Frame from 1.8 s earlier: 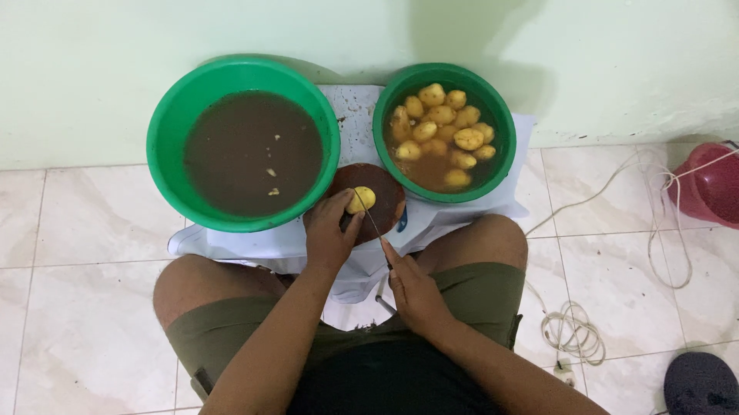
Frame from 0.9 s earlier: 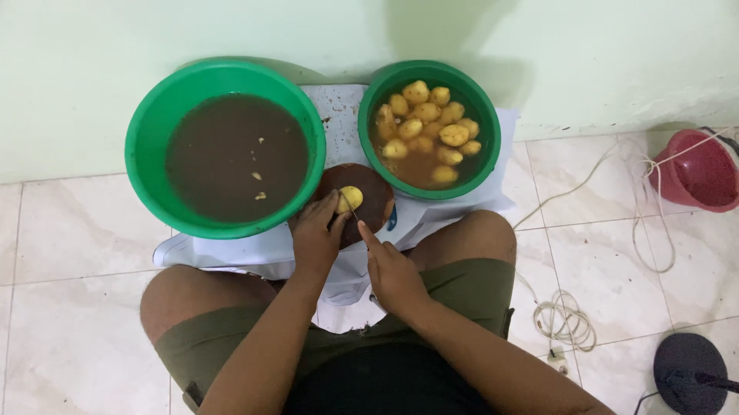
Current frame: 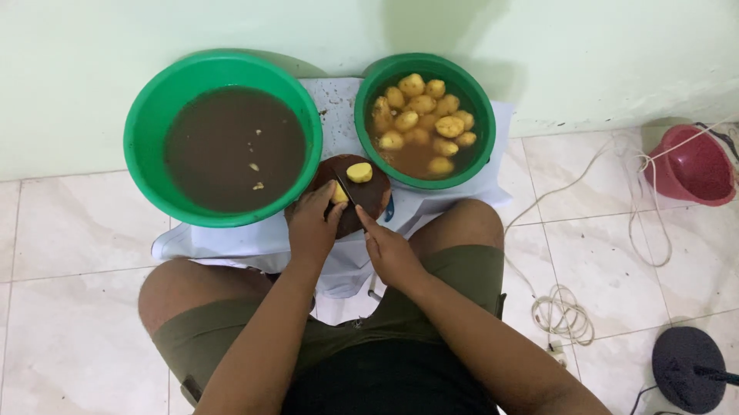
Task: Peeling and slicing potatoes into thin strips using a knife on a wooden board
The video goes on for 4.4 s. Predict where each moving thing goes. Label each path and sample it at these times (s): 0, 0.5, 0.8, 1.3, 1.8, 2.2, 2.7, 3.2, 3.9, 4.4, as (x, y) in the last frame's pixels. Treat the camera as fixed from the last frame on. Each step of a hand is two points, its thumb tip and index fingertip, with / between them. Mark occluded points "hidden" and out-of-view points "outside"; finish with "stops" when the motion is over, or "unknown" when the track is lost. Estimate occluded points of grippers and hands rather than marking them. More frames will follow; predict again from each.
kitchen knife with dark handle: (352, 202) (413, 191) (410, 183) (426, 177) (428, 180) (392, 199) (384, 199) (387, 196) (378, 201) (362, 211)
cut potato chunk: (359, 173) (359, 173) (367, 164) (398, 161) (403, 159) stops
left hand: (345, 204)/(334, 182) (362, 209)/(352, 177) (365, 173)/(359, 158) (391, 164)/(392, 151) (358, 194)/(352, 166) (354, 202)/(333, 188) (356, 212)/(340, 195) (338, 201)/(330, 186) (347, 207)/(340, 187) (343, 204)/(337, 188)
right hand: (371, 235)/(357, 206) (424, 224)/(421, 193) (422, 215)/(418, 188) (433, 211)/(430, 188) (434, 211)/(432, 188) (402, 227)/(400, 195) (396, 225)/(390, 196) (400, 226)/(396, 198) (391, 230)/(384, 199) (382, 247)/(368, 217)

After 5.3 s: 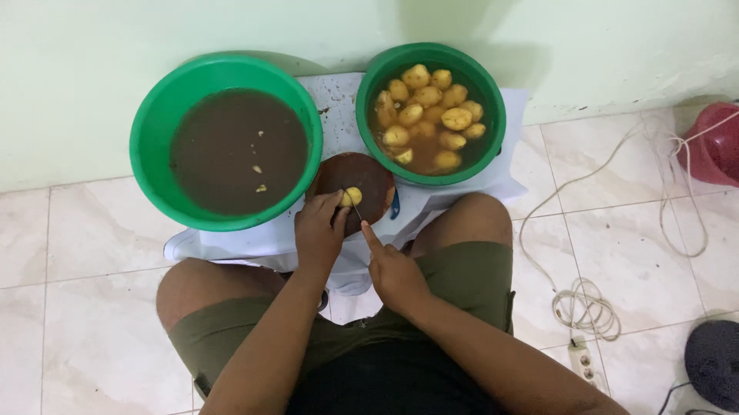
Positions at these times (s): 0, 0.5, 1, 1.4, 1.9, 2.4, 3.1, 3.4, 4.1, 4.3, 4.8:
kitchen knife with dark handle: (360, 217) (372, 222) (426, 202) (434, 202) (377, 213) (371, 221) stops
cut potato chunk: hidden (359, 190) (370, 184) (397, 155) (403, 159) stops
left hand: (347, 207)/(342, 191) (350, 211)/(340, 192) (372, 186)/(362, 176) (397, 171)/(389, 152) (353, 215)/(346, 197) (353, 213)/(351, 201) (356, 215)/(351, 207) stops
right hand: (375, 256)/(363, 224) (394, 259)/(382, 224) (437, 231)/(436, 197) (441, 229)/(444, 198) (392, 254)/(381, 214) (388, 258)/(374, 227) (388, 261)/(371, 231) (388, 260)/(372, 228) stops

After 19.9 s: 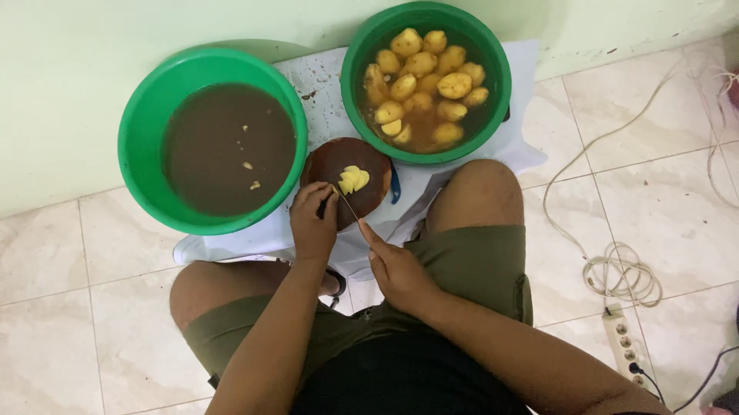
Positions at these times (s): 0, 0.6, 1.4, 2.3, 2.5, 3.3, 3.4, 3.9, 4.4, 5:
kitchen knife with dark handle: (353, 213) (351, 212) (374, 204) (389, 197) (384, 200) (351, 214) (347, 212) stops
left hand: (335, 195)/(334, 189) (334, 196)/(334, 191) (338, 194)/(338, 187) (347, 190)/(342, 177) (329, 188)/(325, 184) (323, 204)/(320, 199) stops
right hand: (378, 253)/(361, 221) (374, 254)/(359, 220) (393, 240)/(380, 203) (402, 220)/(397, 185) (396, 225)/(391, 189) (369, 246)/(354, 213) (369, 249)/(355, 219) (367, 251)/(350, 220) (365, 255)/(349, 221) (366, 257)/(351, 223)

